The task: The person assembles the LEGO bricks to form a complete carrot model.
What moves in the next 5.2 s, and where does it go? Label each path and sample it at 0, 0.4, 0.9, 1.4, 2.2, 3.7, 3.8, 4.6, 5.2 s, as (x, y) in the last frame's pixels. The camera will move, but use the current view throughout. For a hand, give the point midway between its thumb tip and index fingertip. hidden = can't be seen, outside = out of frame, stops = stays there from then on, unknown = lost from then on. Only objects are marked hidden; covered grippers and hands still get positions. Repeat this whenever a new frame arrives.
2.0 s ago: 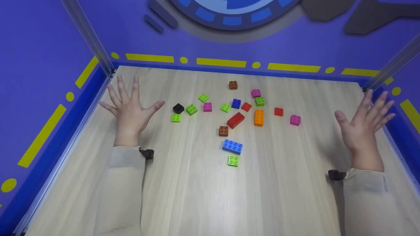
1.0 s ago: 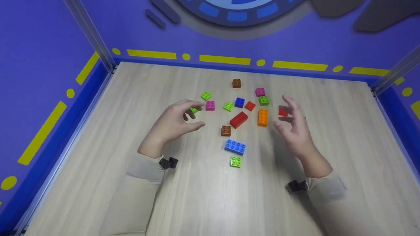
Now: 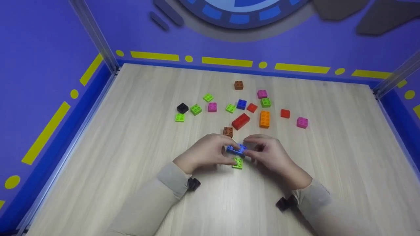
long light blue brick: (237, 149) (239, 148) (240, 145) (242, 138) (239, 148) (236, 153) (237, 152) (240, 149) (251, 140)
left hand: (241, 159) (241, 165) (238, 162) (236, 157) (236, 155) (237, 157) (238, 156) (239, 147) (243, 122)
right hand: (245, 149) (242, 153) (245, 150) (250, 144) (244, 151) (240, 157) (240, 157) (245, 152) (256, 143)

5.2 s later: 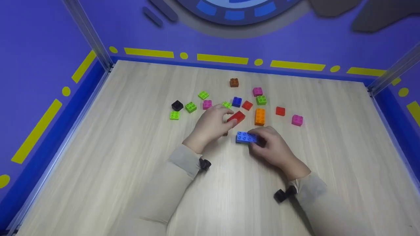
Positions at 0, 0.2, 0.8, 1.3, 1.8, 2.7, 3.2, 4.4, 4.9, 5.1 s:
long red brick: (236, 119) (236, 119) (238, 117) (239, 117) (235, 129) (232, 133) (233, 136) (235, 139) stops
left hand: (237, 120) (238, 121) (239, 122) (240, 120) (239, 132) (239, 137) (239, 139) (243, 143) stops

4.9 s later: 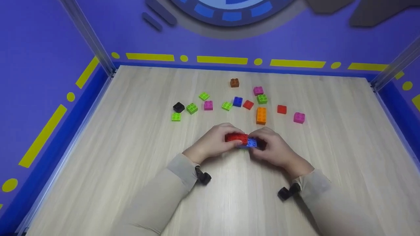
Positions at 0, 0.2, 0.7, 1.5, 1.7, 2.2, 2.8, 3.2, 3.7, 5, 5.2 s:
long orange brick: (261, 115) (261, 115) (261, 115) (261, 116) (261, 119) (264, 124) (265, 123) (263, 124) (261, 128) (258, 136) (258, 137)
right hand: (250, 145) (250, 145) (250, 144) (264, 128) (265, 128) (267, 131) (266, 124) (264, 125) (261, 129) (256, 140) (256, 141)

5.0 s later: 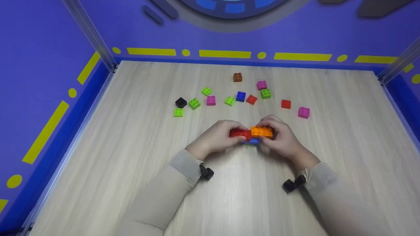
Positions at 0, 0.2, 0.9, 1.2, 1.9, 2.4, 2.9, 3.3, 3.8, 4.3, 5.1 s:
long light blue brick: (251, 142) (251, 142) (250, 142) (250, 143) (249, 143) (247, 142) (247, 142) (247, 141) (248, 134) stops
long red brick: (240, 134) (240, 134) (241, 134) (240, 134) (240, 134) (241, 135) (240, 135) (240, 133) (242, 127) stops
brown square brick: hidden hidden hidden hidden hidden (228, 123) (227, 124) (227, 120) (228, 115) (233, 115) (237, 121)
left hand: (248, 137) (248, 137) (248, 137) (248, 137) (247, 136) (235, 124) (230, 126) (230, 122) (230, 117) (236, 118) (242, 123)

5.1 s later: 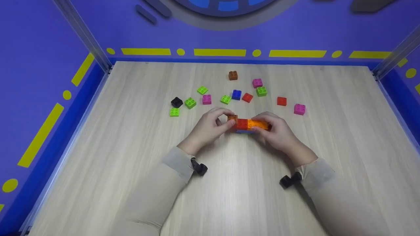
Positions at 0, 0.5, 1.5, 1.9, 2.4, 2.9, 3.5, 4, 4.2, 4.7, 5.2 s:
pink square brick: (299, 109) (299, 109) (299, 109) (299, 110) (301, 109) (297, 106) (286, 106) (273, 112) (268, 115) (264, 118) (263, 120)
right hand: (253, 127) (253, 126) (289, 109) (298, 112) (299, 109) (297, 107) (287, 107) (275, 113) (271, 115) (265, 119) (262, 125)

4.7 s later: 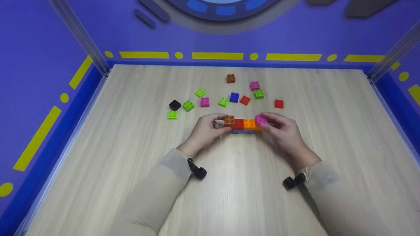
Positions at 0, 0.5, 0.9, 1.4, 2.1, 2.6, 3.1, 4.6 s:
black square brick: (175, 105) (175, 105) (175, 105) (175, 105) (175, 105) (175, 105) (175, 105) (220, 99)
left hand: (232, 125) (232, 125) (233, 125) (233, 124) (199, 103) (174, 100) (177, 106) (220, 103)

